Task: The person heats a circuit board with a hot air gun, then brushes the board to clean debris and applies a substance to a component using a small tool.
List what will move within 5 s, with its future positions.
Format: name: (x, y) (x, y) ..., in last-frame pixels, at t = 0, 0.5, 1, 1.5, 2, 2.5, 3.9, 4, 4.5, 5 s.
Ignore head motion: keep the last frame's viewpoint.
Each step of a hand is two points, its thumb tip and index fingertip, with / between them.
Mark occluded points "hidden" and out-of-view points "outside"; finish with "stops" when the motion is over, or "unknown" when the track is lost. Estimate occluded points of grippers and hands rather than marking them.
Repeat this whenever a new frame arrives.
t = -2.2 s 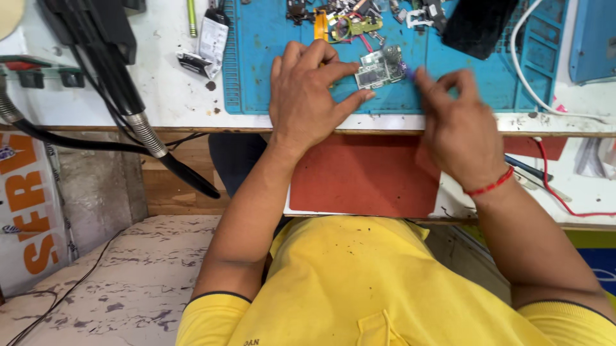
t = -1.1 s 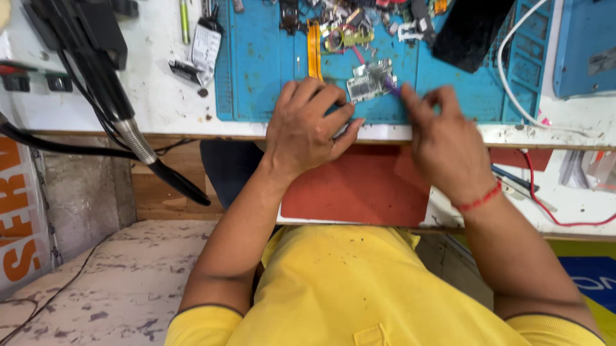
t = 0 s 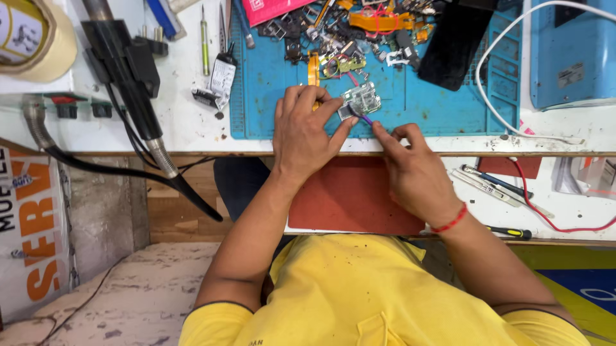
small purple-handled brush: (367, 119) (364, 127) (363, 118) (354, 113) (352, 107) (345, 116) (376, 111) (366, 112) (357, 124) (375, 102)
left hand: (352, 125)/(340, 105) (348, 130)/(339, 108) (349, 133)/(346, 115) (345, 133)/(341, 118) (346, 139)/(343, 127) (344, 136)/(340, 125) (345, 137)/(344, 127) (346, 136)/(347, 124) (347, 134)/(346, 123) (342, 137)/(340, 128)
right hand: (389, 158)/(376, 128) (386, 162)/(369, 131) (387, 151)/(371, 122) (385, 149)/(360, 118) (382, 141)/(362, 114) (380, 151)/(354, 120) (399, 140)/(377, 112) (399, 150)/(374, 119) (381, 159)/(367, 132) (395, 130)/(380, 101)

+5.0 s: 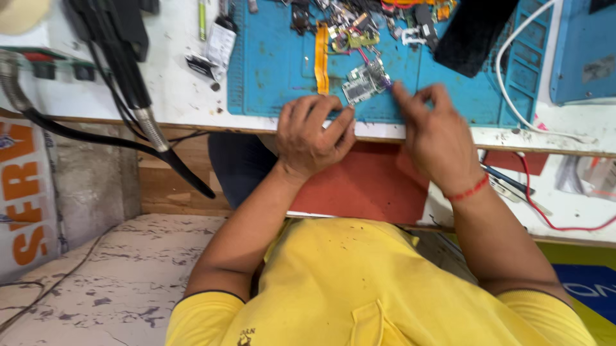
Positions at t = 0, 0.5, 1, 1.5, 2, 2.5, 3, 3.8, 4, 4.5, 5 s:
small purple-handled brush: (388, 83) (389, 85) (378, 80) (384, 107) (370, 103) (377, 94) (371, 92) (375, 94) (372, 96) (386, 84) (380, 94)
small olive board with pink wires: (361, 40) (361, 40) (361, 40) (361, 40) (361, 40) (361, 40) (361, 40) (357, 35) (346, 37) stops
left hand: (350, 119)/(349, 110) (355, 113)/(345, 76) (355, 112)/(346, 77) (355, 106)/(347, 70) (351, 104)/(341, 71) (348, 106)/(345, 74) (350, 106)/(336, 88) (333, 59)/(361, 50) (306, 52)/(314, 50) (353, 111)/(352, 75) (353, 109)/(347, 95)
right hand: (407, 115)/(393, 82) (405, 117)/(394, 86) (407, 120)/(385, 88) (410, 140)/(393, 113) (402, 138)/(381, 111) (401, 125)/(380, 99) (398, 124)/(377, 90) (394, 123)/(382, 97) (396, 127)/(379, 99) (410, 115)/(388, 83) (402, 132)/(385, 100)

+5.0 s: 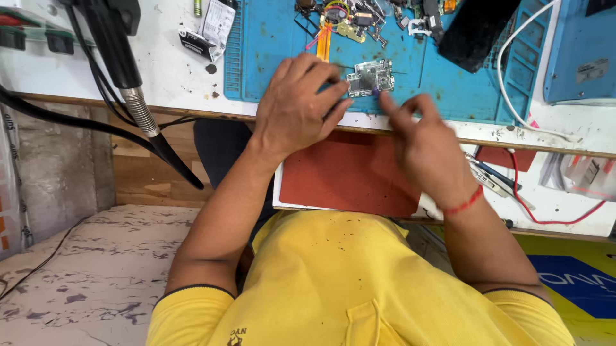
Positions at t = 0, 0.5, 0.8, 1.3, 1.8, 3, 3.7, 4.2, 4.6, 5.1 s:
small purple-handled brush: (378, 92) (367, 69) (358, 77) (373, 92) (387, 74) (363, 85) (363, 87) (384, 89) (389, 75) (381, 86)
left hand: (351, 107)/(346, 91) (350, 114)/(350, 100) (351, 118)/(351, 105) (345, 110)/(345, 99) (345, 112)/(342, 104) (350, 109)/(349, 98) (347, 110)/(344, 101) (344, 115)/(346, 98) stops
right hand: (399, 132)/(383, 99) (387, 106)/(374, 74) (380, 115)/(367, 85) (384, 125)/(376, 94) (402, 106)/(392, 74) (391, 118)/(370, 90) (388, 127)/(373, 93) (402, 133)/(389, 94) (413, 110)/(398, 76) (402, 129)/(383, 90)

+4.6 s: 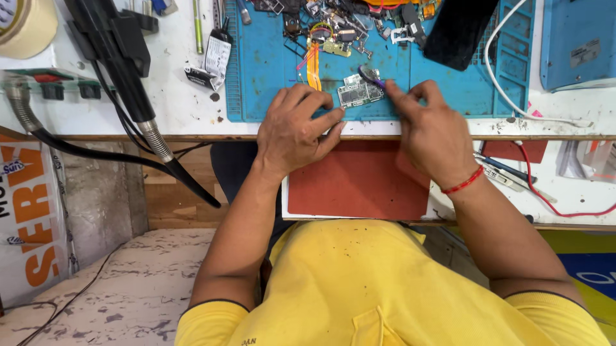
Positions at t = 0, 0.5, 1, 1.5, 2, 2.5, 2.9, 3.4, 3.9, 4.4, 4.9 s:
small purple-handled brush: (379, 84) (372, 94) (355, 112) (353, 89) (376, 90) (380, 95) (379, 95) (372, 100) (387, 84) (370, 89) (361, 118)
right hand: (407, 114)/(388, 84) (397, 133)/(374, 99) (391, 147)/(363, 116) (391, 126)/(366, 92) (396, 118)/(380, 88) (400, 134)/(383, 98) (405, 128)/(382, 95) (406, 135)/(382, 103) (408, 117)/(393, 82) (391, 129)/(372, 94) (385, 156)/(366, 122)

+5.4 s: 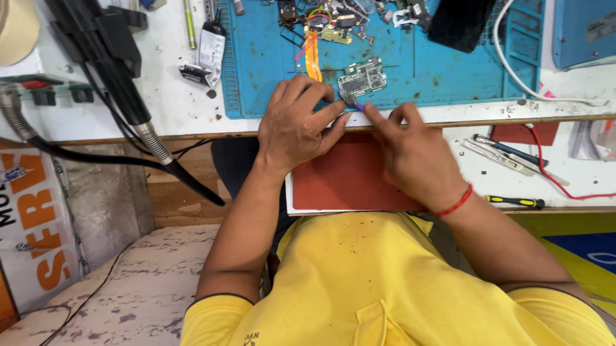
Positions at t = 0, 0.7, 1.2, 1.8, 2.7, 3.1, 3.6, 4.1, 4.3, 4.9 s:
green phone circuit board: (363, 79) (361, 81) (362, 81) (360, 85) (368, 66) (364, 75) (357, 77) (354, 76) (349, 81) (353, 82)
small purple-handled brush: (359, 107) (361, 101) (371, 91) (368, 77) (384, 80) (391, 78) (379, 70) (367, 87) (377, 80) (353, 96)
left hand: (345, 115)/(341, 104) (346, 116)/(340, 106) (346, 117)/(341, 105) (342, 121)/(336, 110) (366, 81)/(353, 58) (366, 90)/(361, 48) (349, 119)/(344, 104) (356, 104)/(337, 73) (353, 106)/(335, 81) (341, 128)/(343, 114)
right hand: (383, 139)/(366, 108) (389, 133)/(370, 105) (395, 115)/(372, 90) (389, 105)/(370, 84) (407, 110)/(390, 82) (410, 104)/(398, 79) (407, 104)/(384, 74) (400, 117)/(371, 90) (405, 106)/(384, 82) (385, 140)/(365, 103)

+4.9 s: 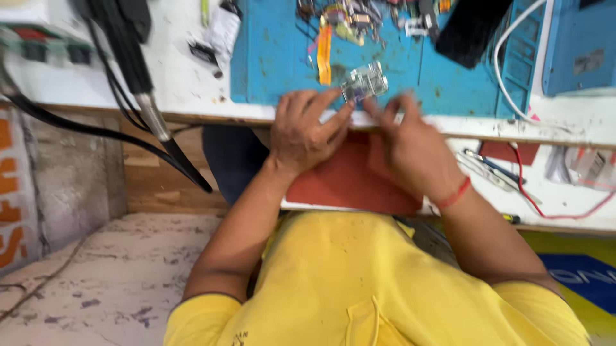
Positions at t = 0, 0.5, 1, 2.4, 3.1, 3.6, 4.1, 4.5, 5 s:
small purple-handled brush: (361, 97) (363, 109) (365, 111) (360, 98) (363, 105) (373, 112) (372, 103) (378, 83) (385, 71)
right hand: (387, 142)/(372, 105) (393, 144)/(372, 116) (383, 153)/(370, 113) (400, 132)/(368, 102) (391, 140)/(373, 111) (402, 142)/(380, 113) (400, 137)/(382, 103) (406, 123)/(387, 89) (403, 108)/(391, 73)

